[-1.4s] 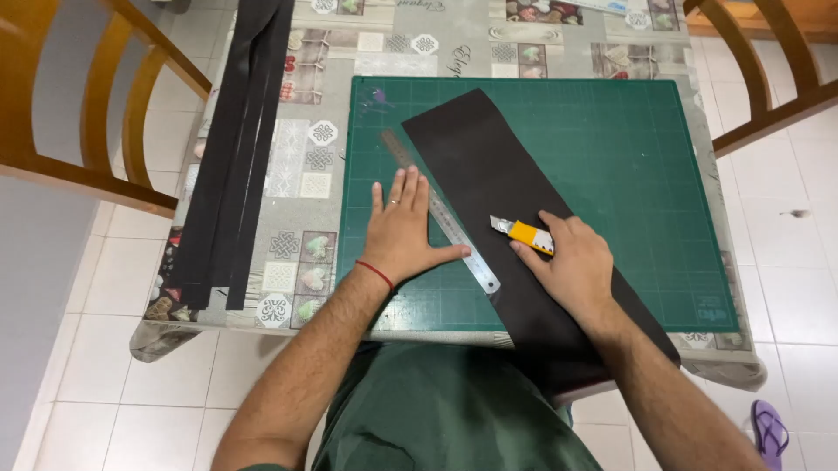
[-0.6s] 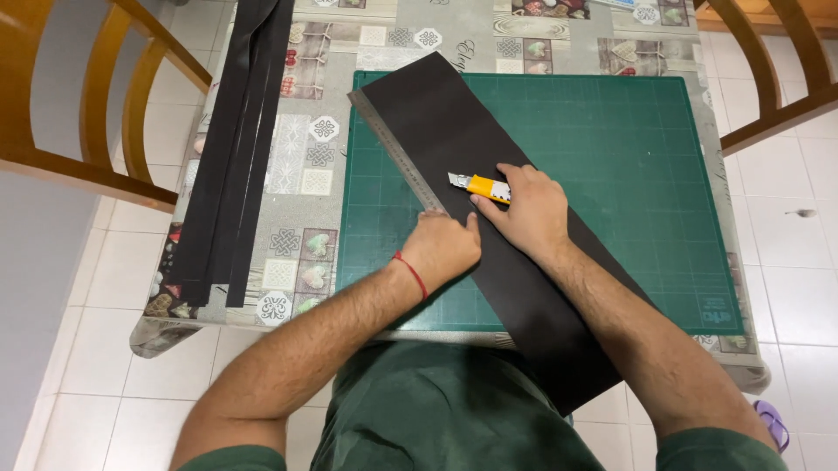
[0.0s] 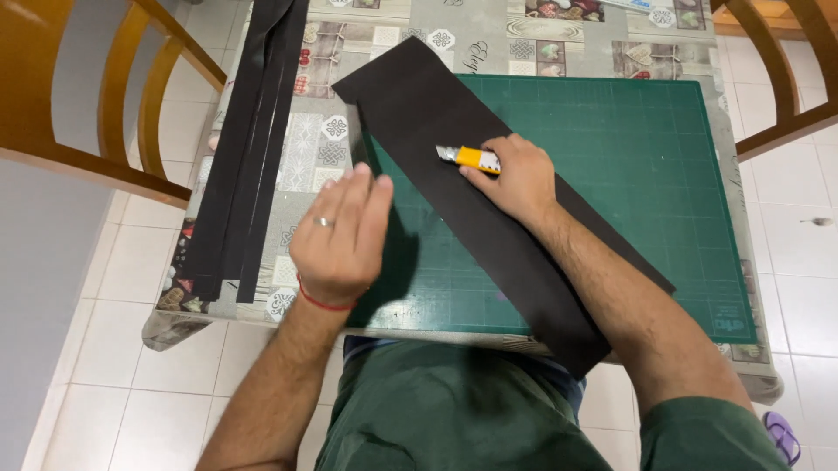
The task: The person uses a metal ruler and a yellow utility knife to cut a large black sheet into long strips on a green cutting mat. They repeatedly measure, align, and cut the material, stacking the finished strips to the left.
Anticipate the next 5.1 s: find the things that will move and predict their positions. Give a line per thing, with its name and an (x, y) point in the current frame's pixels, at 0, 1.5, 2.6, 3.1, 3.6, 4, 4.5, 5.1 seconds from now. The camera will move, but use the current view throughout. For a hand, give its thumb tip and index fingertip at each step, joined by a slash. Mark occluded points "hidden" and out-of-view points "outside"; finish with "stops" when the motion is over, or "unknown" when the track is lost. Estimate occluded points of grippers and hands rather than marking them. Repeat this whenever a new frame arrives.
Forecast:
large black sheet: (487, 194) (494, 153) stops
metal ruler: (359, 157) (480, 243) (479, 252) (487, 248) (483, 236) (482, 238) (484, 240) (487, 245)
yellow utility knife: (473, 158) (552, 302) (545, 317) (604, 327) (579, 307) (576, 300) (579, 302) (592, 311)
left hand: (382, 190)/(389, 179) (420, 209)/(434, 195) (421, 203)/(429, 205) (415, 190)/(421, 186) (416, 183)/(413, 167) (417, 189)/(407, 179) (416, 193)/(409, 187) (417, 194)/(416, 189)
right hand: (465, 172)/(486, 152) (534, 303)/(546, 282) (533, 319)/(550, 296) (587, 330)/(595, 314) (557, 312)/(574, 300) (555, 316)/(575, 306) (558, 319)/(577, 312) (573, 333)/(584, 313)

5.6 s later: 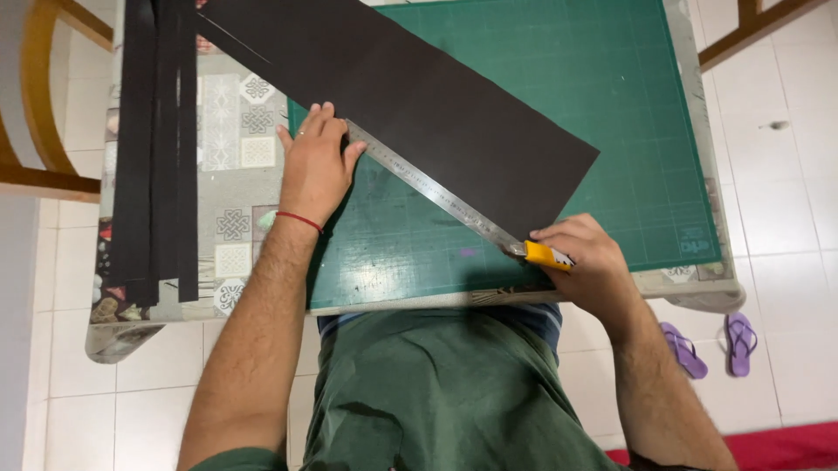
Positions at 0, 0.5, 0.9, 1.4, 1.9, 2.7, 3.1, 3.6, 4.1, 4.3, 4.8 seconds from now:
metal ruler: (432, 190) (436, 192) (437, 191) (438, 193) (430, 190) (427, 191) (419, 183) (419, 197) stops
yellow utility knife: (543, 255) (542, 256) (540, 259) (540, 258) (534, 255) (530, 256) (509, 245) (392, 125) (368, 123) stops
left hand: (365, 145)/(346, 133) (364, 142)/(351, 138) (363, 141)/(351, 138) (362, 142)/(351, 139) (341, 139)/(349, 120) (335, 128)/(358, 126) (346, 125)/(340, 109) (438, 215)/(354, 139) stops
right hand: (531, 254)/(535, 253) (536, 258)/(531, 249) (540, 261)/(525, 248) (543, 263)/(524, 246) (514, 264)/(519, 249) (517, 260)/(521, 264) (501, 252)/(498, 238) (399, 141)/(383, 107) (381, 139)/(367, 109) stops

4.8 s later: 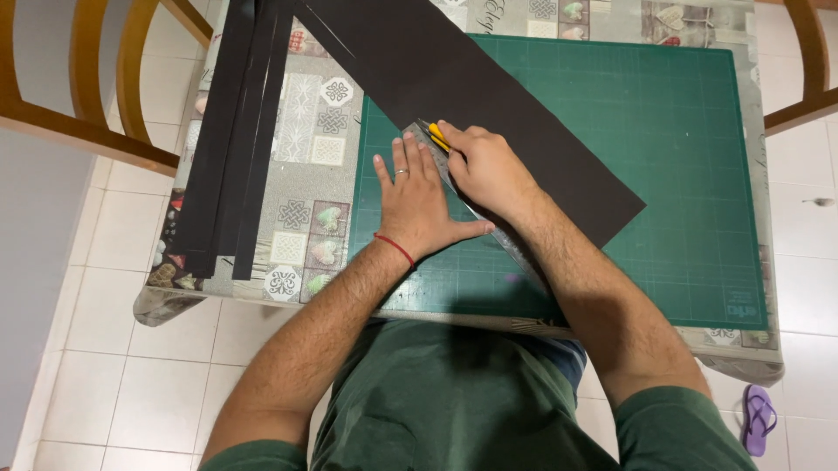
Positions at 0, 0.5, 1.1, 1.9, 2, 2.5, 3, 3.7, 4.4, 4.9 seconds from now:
yellow utility knife: (440, 136) (453, 135) (454, 135) (453, 137) (450, 138) (444, 139) (440, 134) (465, 166) (519, 224) (558, 266)
left hand: (494, 235)/(421, 149) (427, 151)/(396, 89) (427, 153)/(388, 114) (422, 151)/(414, 114) (427, 147)/(404, 110) (438, 168)/(415, 138) (487, 218)/(419, 143) (480, 216)/(418, 141) (492, 215)/(417, 143) (493, 218)/(417, 145)
right hand: (453, 151)/(441, 125) (449, 161)/(451, 119) (448, 167)/(457, 126) (447, 166)/(451, 125) (448, 165)/(446, 122) (450, 160)/(444, 124) (450, 146)/(444, 124) (476, 178)/(470, 161) (530, 239)/(523, 213) (569, 289)/(559, 253)

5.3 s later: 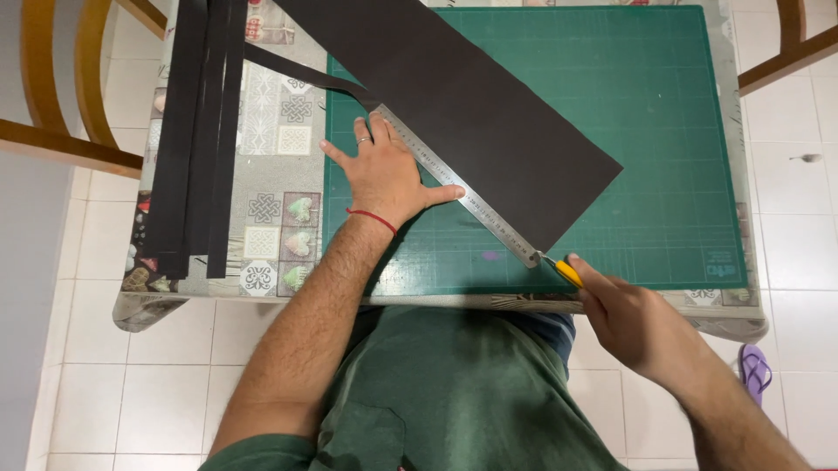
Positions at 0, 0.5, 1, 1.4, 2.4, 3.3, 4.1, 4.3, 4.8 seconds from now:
large black sheet: (445, 88) (445, 88) (445, 88) (445, 88) (445, 88) (445, 88) (457, 103) (460, 100) (468, 100)
yellow utility knife: (567, 272) (577, 253) (410, 116) (406, 116) (471, 182) (594, 284) (537, 223) (542, 220) (564, 209)
narrow black strip: (372, 102) (372, 102) (372, 102) (372, 102) (372, 102) (372, 102) (383, 100) (385, 97) (391, 97)
left hand: (469, 193)/(386, 136) (467, 194)/(384, 130) (461, 202)/(387, 127) (460, 200)/(386, 126) (465, 198)/(383, 126) (467, 194)/(382, 123) (469, 214)/(394, 129) (466, 216)/(396, 126) (464, 219)/(399, 123)
right hand: (590, 298)/(574, 257) (588, 282)/(574, 232) (424, 132)/(410, 102) (422, 132)/(407, 103) (487, 203)/(471, 173) (610, 307)/(585, 261) (520, 247)/(556, 231) (524, 247)/(560, 228) (538, 241)/(574, 218)

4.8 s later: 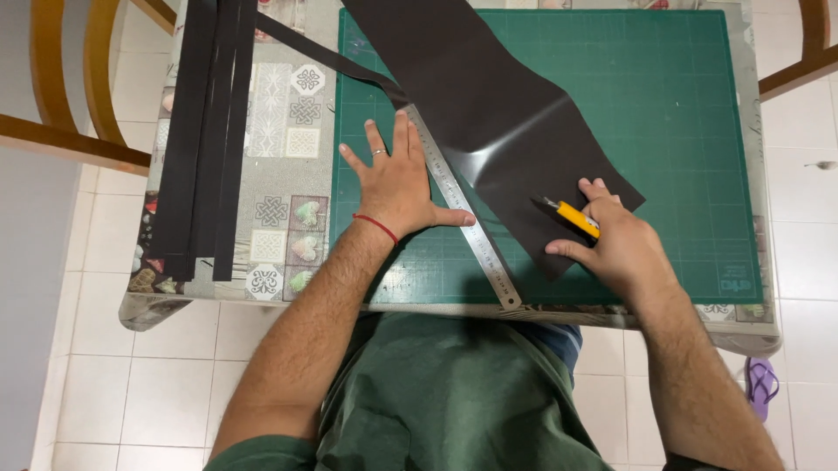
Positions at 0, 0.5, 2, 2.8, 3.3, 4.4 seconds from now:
large black sheet: (479, 105) (486, 108) (469, 129) stops
metal ruler: (460, 207) (462, 215) (489, 260) stops
yellow utility knife: (575, 218) (601, 206) (486, 183) (472, 184) (467, 181) (460, 177)
narrow black strip: (401, 101) (419, 110) (429, 171) (423, 170) stops
left hand: (472, 226)/(408, 128) (475, 233)/(409, 130) (439, 188)/(423, 151) (431, 180)/(421, 155) stops
right hand: (547, 250)/(584, 227) (570, 244)/(597, 187) (486, 197)/(476, 169) (482, 198)/(470, 174) (475, 195)/(465, 171) (475, 195)/(464, 175)

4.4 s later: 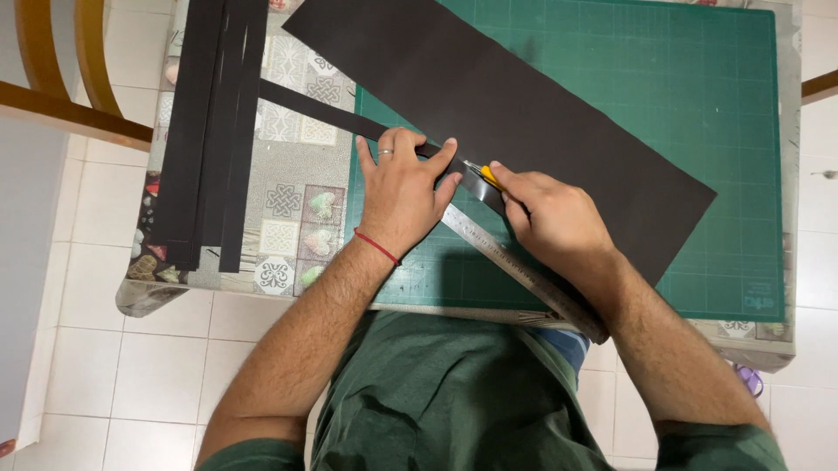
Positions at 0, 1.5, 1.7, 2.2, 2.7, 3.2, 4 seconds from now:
large black sheet: (503, 124) (503, 124) (503, 124) (503, 124) (501, 111) (571, 91) (584, 105)
yellow utility knife: (490, 175) (494, 177) (494, 177) (501, 181) (540, 165) (597, 151) (581, 220)
narrow black strip: (448, 161) (448, 162) (447, 162) (448, 161) (473, 178) (473, 181) (484, 165)
left hand: (454, 177)/(450, 149) (452, 176)/(451, 149) (451, 176)/(450, 149) (450, 175)/(451, 146) (475, 195)/(487, 165) (469, 190)/(474, 168) (446, 156)/(411, 158)
right hand: (505, 196)/(493, 173) (516, 202)/(507, 192) (514, 203)/(507, 196) (521, 207)/(514, 198) (535, 180)/(554, 168) (583, 171)/(606, 163) (551, 232)/(561, 221)

